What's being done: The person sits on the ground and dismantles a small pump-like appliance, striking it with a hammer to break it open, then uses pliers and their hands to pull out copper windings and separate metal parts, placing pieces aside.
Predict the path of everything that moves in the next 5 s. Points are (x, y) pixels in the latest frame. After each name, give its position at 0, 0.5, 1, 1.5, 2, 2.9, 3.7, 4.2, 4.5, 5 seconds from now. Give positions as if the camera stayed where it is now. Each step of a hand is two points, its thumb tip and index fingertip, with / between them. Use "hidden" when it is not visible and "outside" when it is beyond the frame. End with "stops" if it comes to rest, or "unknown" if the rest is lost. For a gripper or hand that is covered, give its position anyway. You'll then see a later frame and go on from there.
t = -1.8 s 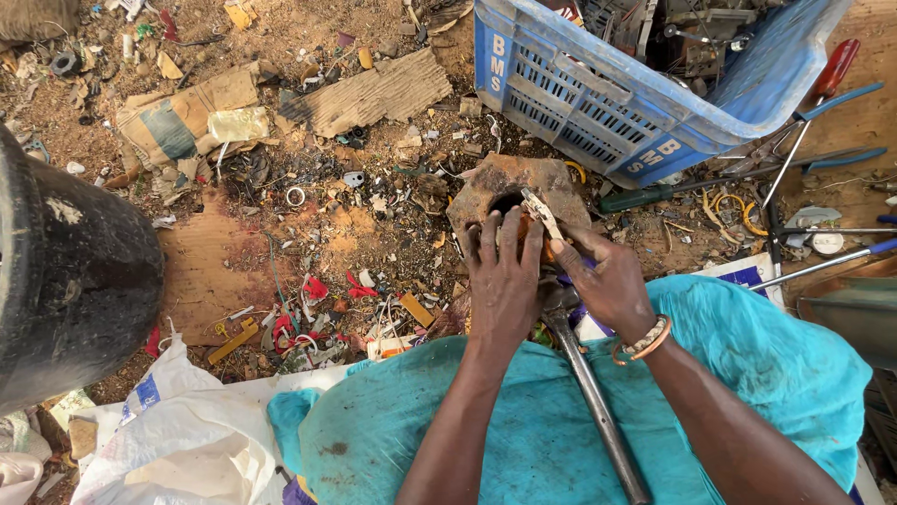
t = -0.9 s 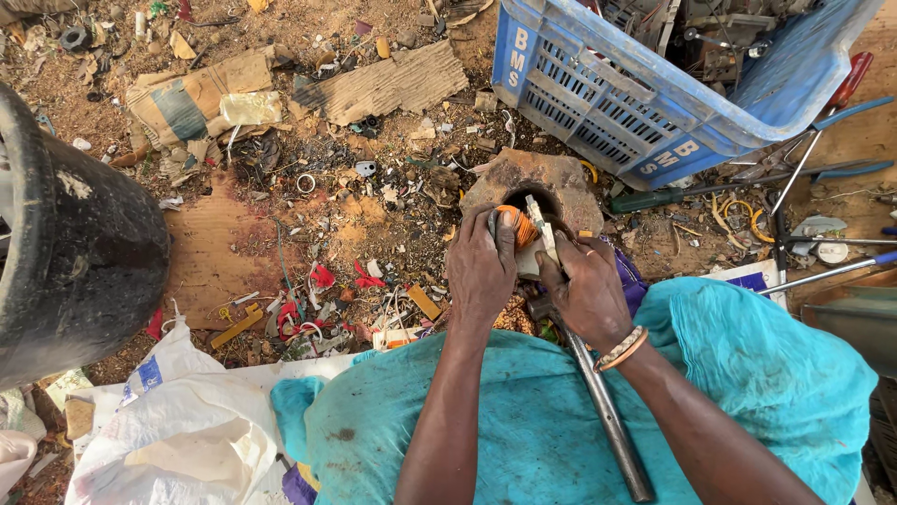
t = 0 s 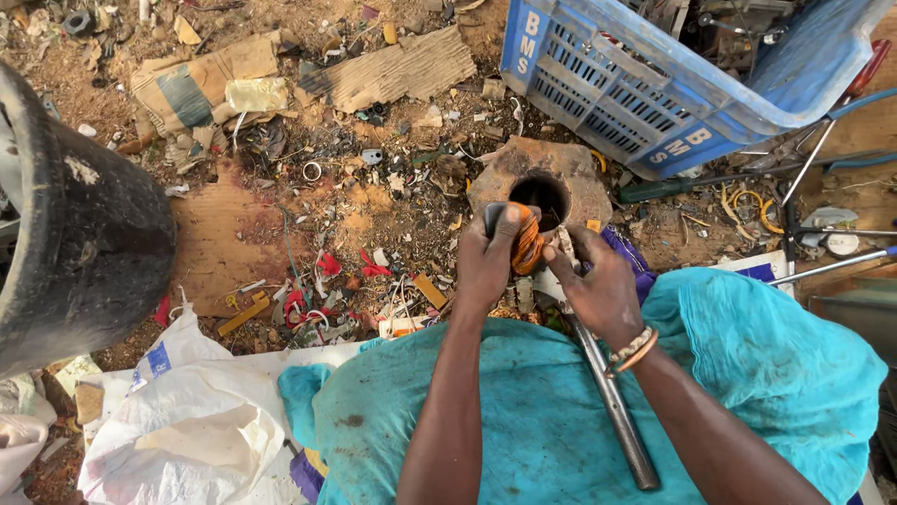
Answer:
white plastic yoke with copper windings: (558, 267) (546, 266) (521, 286) (618, 230) (572, 243) (574, 224) (568, 231) (404, 169) (404, 169) (340, 190)
orange copper coil on ferrite half: (520, 236) (484, 234) (400, 234) (406, 231) (401, 233) (389, 239) stops
orange copper coil on ferrite half: hidden hidden hidden (559, 294) (566, 298) (565, 291) (578, 299) (517, 271) (479, 253) hidden
left hand: (517, 206)/(528, 211) (480, 210)/(473, 212) (382, 212)/(389, 216) (401, 208)/(385, 214) (387, 139)/(393, 126) (60, 199)/outside (563, 279)/(524, 203) (428, 234)/(358, 196) (420, 229)/(376, 196) (372, 207)/(331, 217)
right hand: (545, 257)/(570, 226) (547, 252)/(576, 223) (535, 305)/(546, 265) (642, 246)/(667, 212) (591, 258)/(605, 224) (588, 244)/(604, 202) (579, 253)/(594, 219) (593, 248)/(600, 228) (469, 287)/(486, 220) (466, 289)/(472, 263)

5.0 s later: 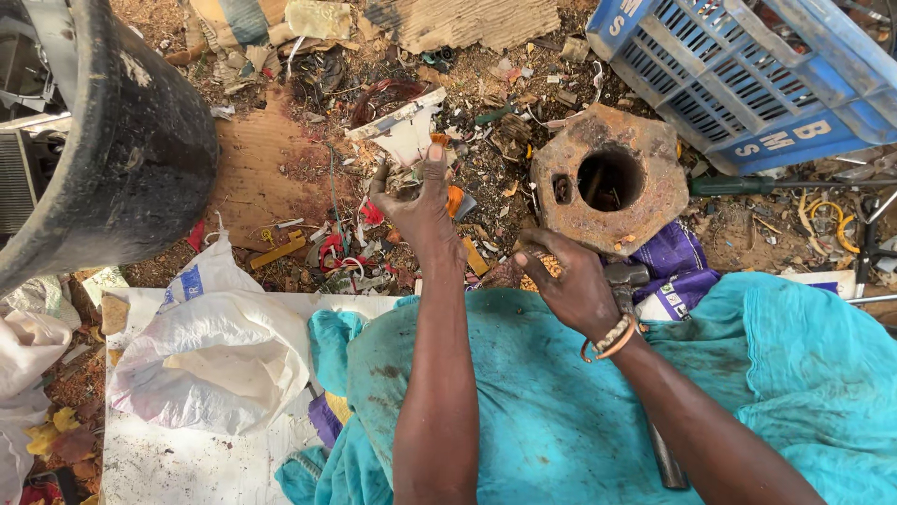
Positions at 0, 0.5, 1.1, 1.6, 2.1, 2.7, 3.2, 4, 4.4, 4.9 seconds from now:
white plastic yoke with copper windings: (402, 133) (542, 152) (558, 184) (541, 194) (555, 197) (568, 187) (563, 190) (542, 183) stops
orange copper coil on ferrite half: hidden hidden (542, 227) (557, 251) (553, 264) stops
steel hammer: (642, 372) (642, 372) (642, 372) (636, 356) (775, 331) (699, 306) (669, 259) (638, 264) (693, 235) (865, 302)
left hand: (435, 156)/(386, 162) (533, 186)/(512, 179) (551, 177)/(525, 158) (510, 222)/(503, 180) (533, 221)/(528, 185) (505, 230)/(534, 182) (505, 222)/(522, 199) (509, 206)/(505, 207) (513, 203)/(508, 203) (516, 201)/(512, 197)
right hand: (518, 259)/(526, 233) (540, 217)/(580, 154) (614, 219)/(639, 191) (625, 354)/(638, 326) (720, 362)/(764, 301) (667, 304)/(678, 278) (643, 283)/(667, 255) (616, 289)/(639, 246) (654, 265)/(696, 237) (760, 314)/(816, 274)

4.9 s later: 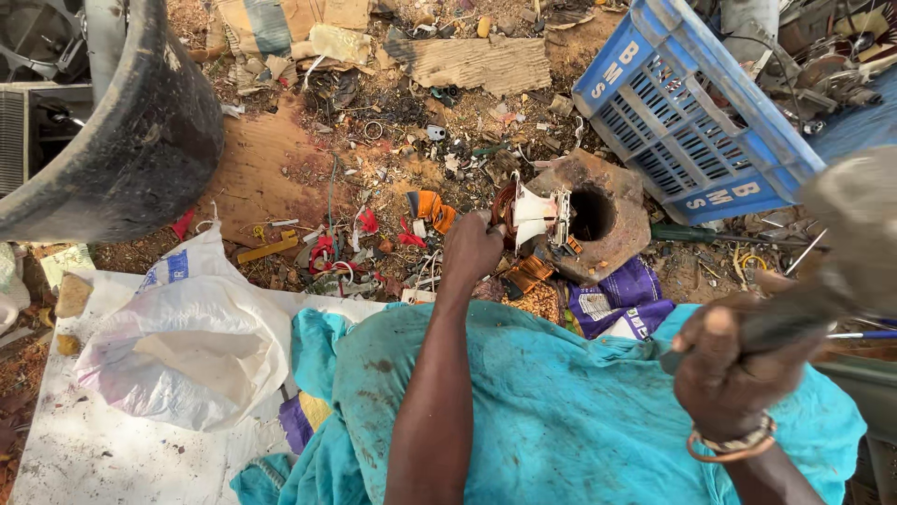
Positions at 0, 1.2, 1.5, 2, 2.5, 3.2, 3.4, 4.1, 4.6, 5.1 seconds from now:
white plastic yoke with copper windings: (531, 213) (519, 214) (517, 220) (507, 229) (493, 241) (478, 253) (472, 258) (446, 257) (476, 252) (495, 265)
steel hammer: (792, 302) (609, 393) stops
blue-handled cutting pliers: (834, 211) (834, 211) (834, 211) (834, 211) (834, 211) (834, 211) (834, 211) (838, 249) outside (680, 242)
left hand: (502, 228)/(498, 224) (461, 187)/(475, 184) (459, 188)/(473, 192) (457, 193)/(476, 199) (439, 188)/(448, 205) (456, 218)/(448, 200) (446, 222)/(441, 199) (425, 224)/(420, 210) (453, 218)/(446, 207) (478, 231)/(467, 224)
right hand: (715, 318)/(754, 290) (538, 273)/(569, 209) (549, 275)/(562, 230) (579, 268)/(565, 239) (549, 306)/(554, 286) (543, 301)/(548, 276) (759, 238)/(764, 236) (842, 238)/(833, 225) outside (676, 264)/(688, 241)

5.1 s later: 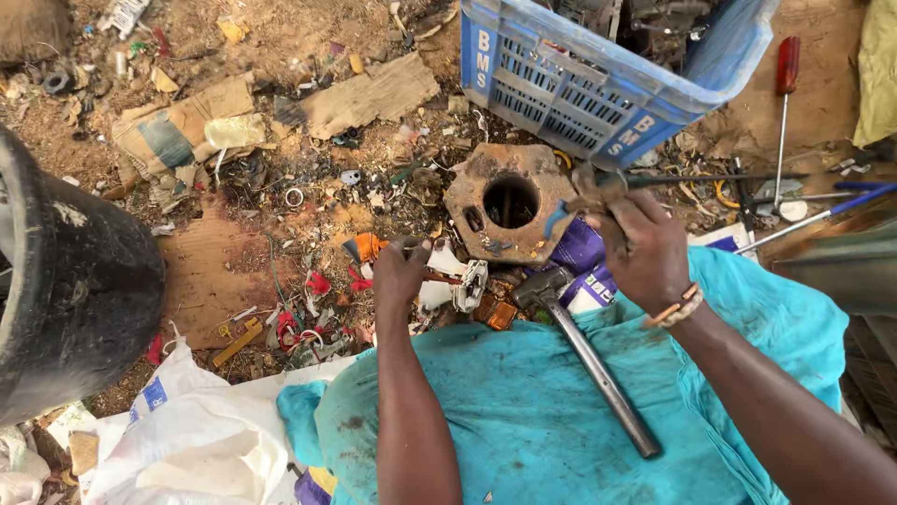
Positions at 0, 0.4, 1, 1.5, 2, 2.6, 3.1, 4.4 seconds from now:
white plastic yoke with copper windings: (448, 276) (447, 280) (423, 276) (423, 276) (423, 276) (437, 276) (398, 248) (409, 236)
orange copper coil on ferrite half: (495, 311) (495, 311) (495, 311) (495, 311) (495, 311) (495, 311) (463, 282) hidden
blue-handled cutting pliers: (589, 199) (585, 246) (652, 274) (642, 262) (632, 266) (645, 278) (632, 298) (460, 334)
left hand: (427, 248)/(417, 244) (423, 240)/(419, 250) (490, 254)/(509, 242) (492, 255)/(499, 246) outside (418, 251)/(408, 253) (355, 246)/(370, 236) (368, 243)/(379, 225)
right hand: (602, 217)/(602, 192) (569, 233)/(564, 225) (653, 247)/(630, 241) (643, 239)/(624, 237) (638, 227)/(607, 235) (691, 220)/(622, 220) (696, 257)/(601, 238) (470, 349)/(444, 334)

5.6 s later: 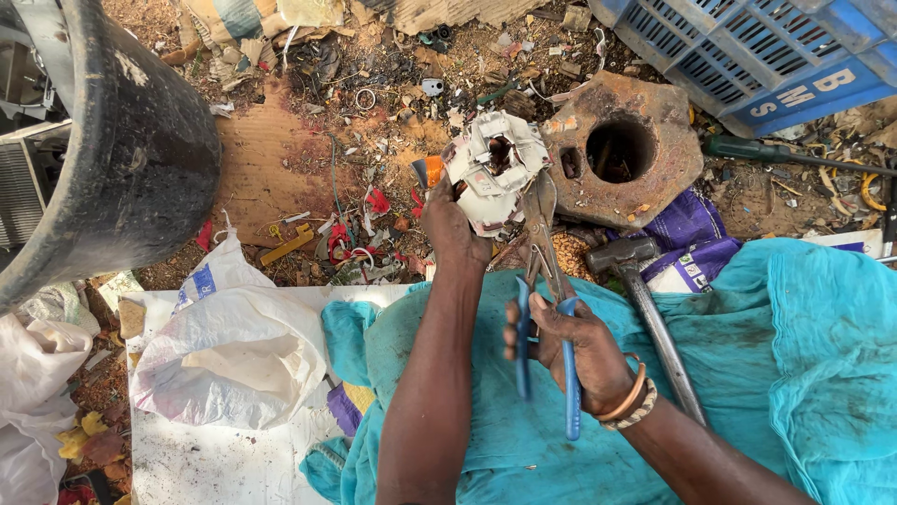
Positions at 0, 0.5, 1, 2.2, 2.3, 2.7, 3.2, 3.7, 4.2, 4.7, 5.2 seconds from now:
white plastic yoke with copper windings: (493, 168) (498, 170) (497, 180) (490, 176) (485, 178) (494, 187) (475, 187) (467, 192) (471, 191) (466, 178) (473, 181)
blue-handled cutting pliers: (545, 288) (533, 278) (559, 305) (599, 292) (608, 295) (604, 289) (592, 281) (626, 210) (616, 176) (590, 309) (571, 286)
left hand: (446, 180)/(460, 159) (448, 182)/(461, 159) (439, 163)/(451, 154) (437, 156)/(444, 150) (431, 155)/(439, 148) (440, 160)/(441, 144) (419, 160)/(420, 145) (412, 162)/(428, 151) (423, 161)/(446, 151) (401, 157)/(405, 153) (414, 158)/(421, 152)
right hand: (538, 306)/(523, 286) (537, 297)/(505, 276) (538, 329)/(534, 288) (594, 312)/(575, 282) (600, 319)/(584, 278) (603, 306)/(572, 298) (586, 301)/(572, 295) (564, 252)/(607, 183) (562, 225)/(578, 170) (577, 339)/(565, 286) (544, 307)/(547, 301)

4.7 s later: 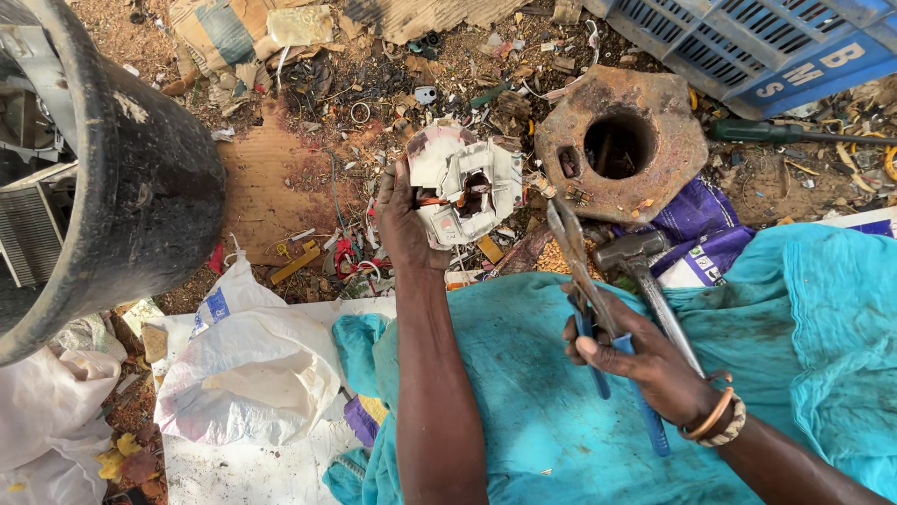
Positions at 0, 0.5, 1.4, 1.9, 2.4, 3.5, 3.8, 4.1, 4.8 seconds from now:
white plastic yoke with copper windings: (462, 185) (470, 188) (431, 211) (430, 226) (441, 233) (541, 242) (539, 228) (559, 249) (524, 241)
blue-handled cutting pliers: (596, 311) (576, 288) (556, 319) (553, 322) (606, 325) (598, 344) stops
left hand: (398, 168)/(401, 164) (411, 168)/(417, 162) (395, 188)/(412, 166) (405, 181)/(421, 164) (395, 178)/(407, 166) (489, 193)/(501, 181) (511, 190)/(517, 175) (539, 204)/(537, 188) (434, 172)/(443, 169)
right hand: (585, 342)/(571, 287) (551, 310)/(554, 302) (563, 357)/(514, 310) (540, 369)/(507, 308) (595, 365)/(573, 307) (600, 292)/(599, 267) (611, 258)/(625, 200) (595, 237)/(599, 198) (605, 225)/(618, 218)

